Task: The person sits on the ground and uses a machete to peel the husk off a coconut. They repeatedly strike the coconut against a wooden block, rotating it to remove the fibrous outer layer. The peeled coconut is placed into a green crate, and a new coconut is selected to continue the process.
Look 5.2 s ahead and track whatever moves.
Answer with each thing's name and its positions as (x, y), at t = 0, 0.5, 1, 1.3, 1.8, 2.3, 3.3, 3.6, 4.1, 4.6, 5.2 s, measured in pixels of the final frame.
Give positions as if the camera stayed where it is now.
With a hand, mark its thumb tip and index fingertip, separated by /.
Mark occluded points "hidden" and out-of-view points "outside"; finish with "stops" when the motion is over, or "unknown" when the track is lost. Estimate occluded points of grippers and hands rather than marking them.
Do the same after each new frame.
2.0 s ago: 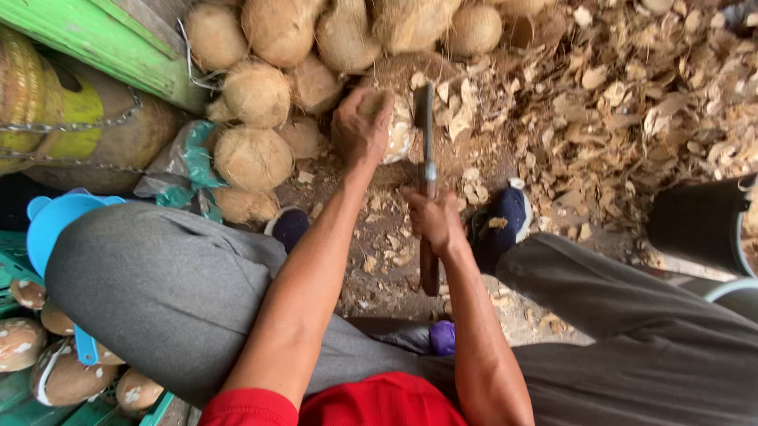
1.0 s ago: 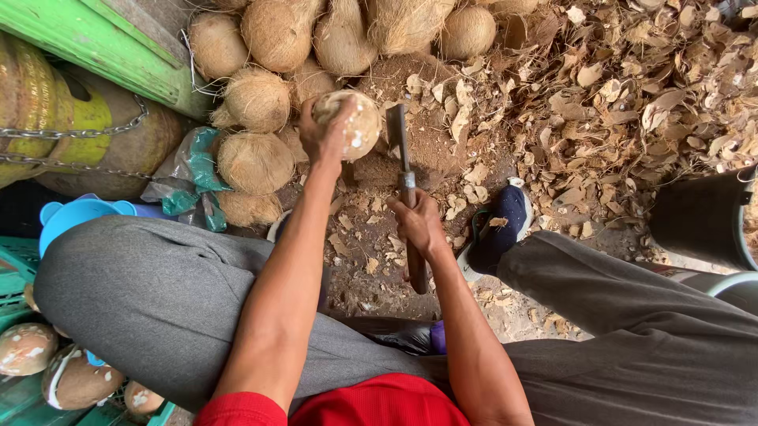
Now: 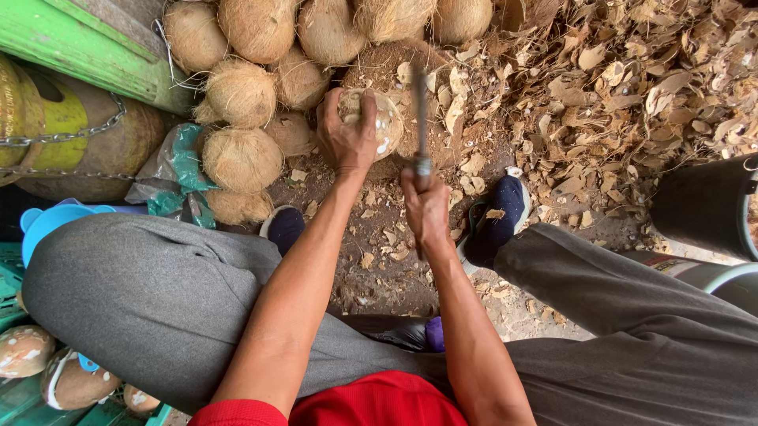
machete with wooden handle: (423, 167) (438, 158) (423, 167) (421, 171) (424, 184) (421, 173) (449, 151) (418, 167) (416, 170) (410, 170) (416, 173)
left hand: (364, 97)/(341, 95) (353, 88)/(335, 96) (358, 83)/(334, 92) (381, 74)/(332, 70) (380, 90)/(360, 89) (386, 96)/(355, 85) (372, 97)/(353, 90) (371, 98)/(349, 87) (378, 96)/(350, 78) (382, 99)/(357, 89) (377, 91)/(365, 93)
right hand: (409, 173)/(411, 193) (412, 173)/(414, 190) (408, 178)/(413, 194) (399, 183)/(402, 202) (405, 195)/(415, 212) (397, 184)/(402, 186) (415, 169)/(418, 188) (400, 190)/(406, 198) (390, 180)/(401, 198) (400, 182)/(403, 191) (393, 188)/(392, 196)

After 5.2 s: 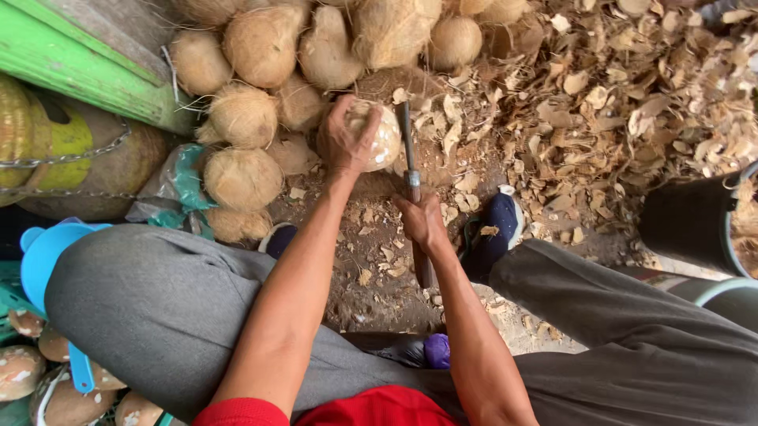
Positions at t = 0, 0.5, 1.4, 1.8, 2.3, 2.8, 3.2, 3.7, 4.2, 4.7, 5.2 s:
shaved coconut with white patches: (366, 135) (363, 127) (361, 145) (367, 139) (353, 140) (354, 132) (357, 142) (357, 128) (377, 146) (368, 139) (367, 140)
machete with wooden handle: (413, 181) (408, 177) (411, 185) (418, 182) (405, 179) (400, 179) (434, 172) (409, 180) (425, 175) (420, 183) (449, 166)
left hand: (375, 102)/(364, 105) (369, 107)/(357, 102) (369, 130)/(350, 110) (366, 128)/(353, 103) (360, 126)/(348, 106) (357, 118)/(343, 100) (341, 110)/(335, 119) (390, 134)/(324, 96) (381, 113)/(360, 121) (374, 104)/(360, 113) (368, 100)/(367, 100)
right hand: (391, 196)/(390, 203) (399, 191)/(404, 196) (397, 208)/(400, 216) (393, 202)/(397, 215) (393, 201)/(402, 195) (390, 204)/(386, 202) (410, 186)/(415, 201) (400, 200)/(410, 202) (408, 190)/(418, 193) (404, 191)/(417, 211) (424, 177)/(433, 200)

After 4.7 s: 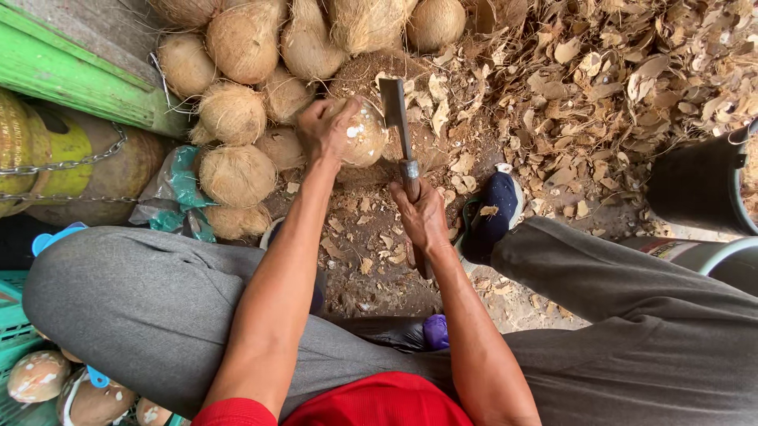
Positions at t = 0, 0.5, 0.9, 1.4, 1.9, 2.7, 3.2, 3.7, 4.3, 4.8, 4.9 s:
machete with wooden handle: (409, 172) (434, 152) (443, 150) (402, 166) (405, 171) (409, 169) (403, 171) (403, 168) (411, 166) (398, 177) (407, 169)
left hand: (357, 96)/(345, 106) (350, 93)/(350, 92) (349, 92)/(342, 91) (348, 98)/(350, 103) (354, 105)/(347, 99) (346, 105)/(348, 117) (344, 105)/(345, 115) (333, 100)/(342, 113) (337, 98)/(343, 112) (346, 102)/(343, 113) (339, 99)/(344, 111)
right hand: (393, 181)/(407, 201) (409, 165)/(420, 188) (412, 163)/(411, 185) (388, 175)/(393, 196) (388, 181)/(397, 199) (393, 190)/(404, 207) (390, 185)/(391, 197) (381, 180)/(397, 204) (393, 188)/(394, 198) (383, 191)/(393, 205) (382, 190)/(390, 203)

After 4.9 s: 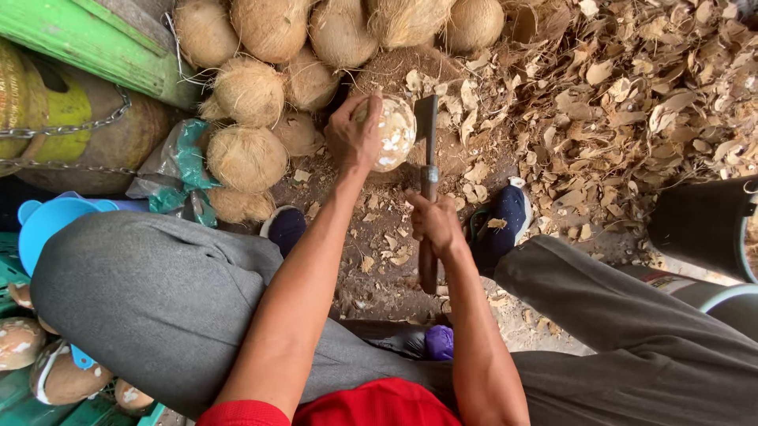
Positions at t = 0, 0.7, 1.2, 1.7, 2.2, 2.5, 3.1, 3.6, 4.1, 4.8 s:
shaved coconut with white patches: (383, 133) (381, 133) (379, 137) (363, 128) (376, 139) (369, 138) (378, 138) (378, 134) (364, 134) (367, 130)
machete with wooden handle: (430, 178) (428, 178) (418, 183) (425, 182) (433, 181) (435, 176) (442, 186) (468, 172) (414, 181) (414, 186)
left hand: (372, 95)/(372, 108) (372, 91)/(369, 109) (372, 104)/(371, 116) (365, 101)/(345, 97) (383, 116)/(365, 106) (362, 100)/(357, 116) (376, 107)/(371, 113) (379, 110)/(372, 114) (387, 113)/(342, 88) (350, 94)/(356, 110)
right hand: (401, 196)/(408, 211) (402, 191)/(410, 208) (397, 199)/(403, 214) (402, 197)/(409, 213) (407, 195)/(410, 210) (412, 186)/(419, 209) (421, 182)/(422, 201) (430, 181)/(430, 205) (398, 201)/(406, 213) (400, 190)/(404, 213)

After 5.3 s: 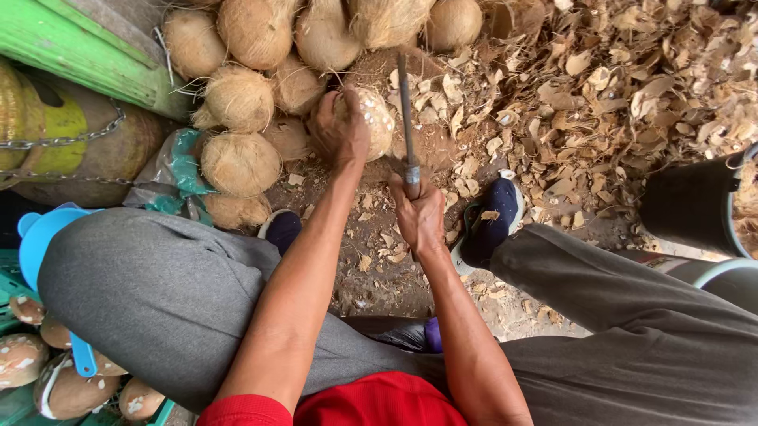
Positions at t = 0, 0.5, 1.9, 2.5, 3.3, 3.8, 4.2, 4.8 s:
machete with wooden handle: (412, 175) (420, 177) (432, 162) (425, 165) (425, 157) (427, 162) (410, 168) (407, 171)
left hand: (349, 91)/(342, 99) (367, 95)/(350, 94) (363, 100)/(353, 102) (359, 97)/(361, 89) (359, 95)/(361, 90) (360, 99)/(364, 94) (361, 94)/(362, 90) (372, 95)/(367, 88)
right hand: (396, 180)/(405, 204) (403, 196)/(423, 210) (413, 177)/(423, 196) (408, 175)/(415, 197) (405, 167)/(410, 190) (403, 176)/(414, 200) (393, 175)/(403, 194) (395, 184)/(404, 177)

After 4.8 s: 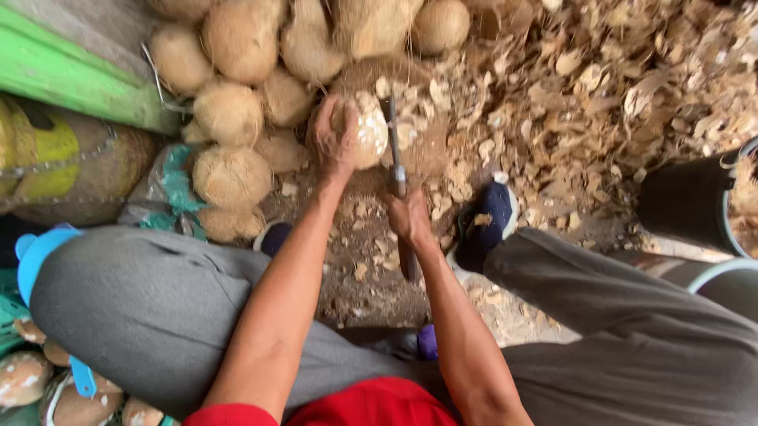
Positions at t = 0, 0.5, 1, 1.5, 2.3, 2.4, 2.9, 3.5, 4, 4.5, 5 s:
shaved coconut with white patches: (355, 130) (367, 121) (350, 124) (365, 118) (370, 118) (363, 117) (371, 119) (376, 115) (374, 117) (381, 120) (382, 123)
machete with wooden handle: (399, 176) (425, 163) (418, 163) (415, 169) (414, 168) (405, 166) (426, 169) (432, 163) (438, 163) (422, 171) (422, 177)
left hand: (358, 102)/(354, 96) (396, 117)/(356, 88) (358, 107)/(329, 93) (364, 89)/(338, 91) (381, 81)/(357, 91) (379, 86)/(357, 97) (384, 93)/(365, 88) (383, 86)/(369, 75) (386, 95)/(378, 95) (405, 94)/(383, 81) (409, 110)/(379, 82)
right hand: (387, 190)/(396, 182) (403, 178)/(412, 192) (397, 178)/(412, 201) (401, 173)/(407, 194) (393, 181)/(391, 196) (398, 177)/(398, 191) (409, 191)/(411, 195) (408, 169)/(408, 184) (421, 166)/(428, 192) (403, 184)/(410, 202) (405, 187)/(408, 202)

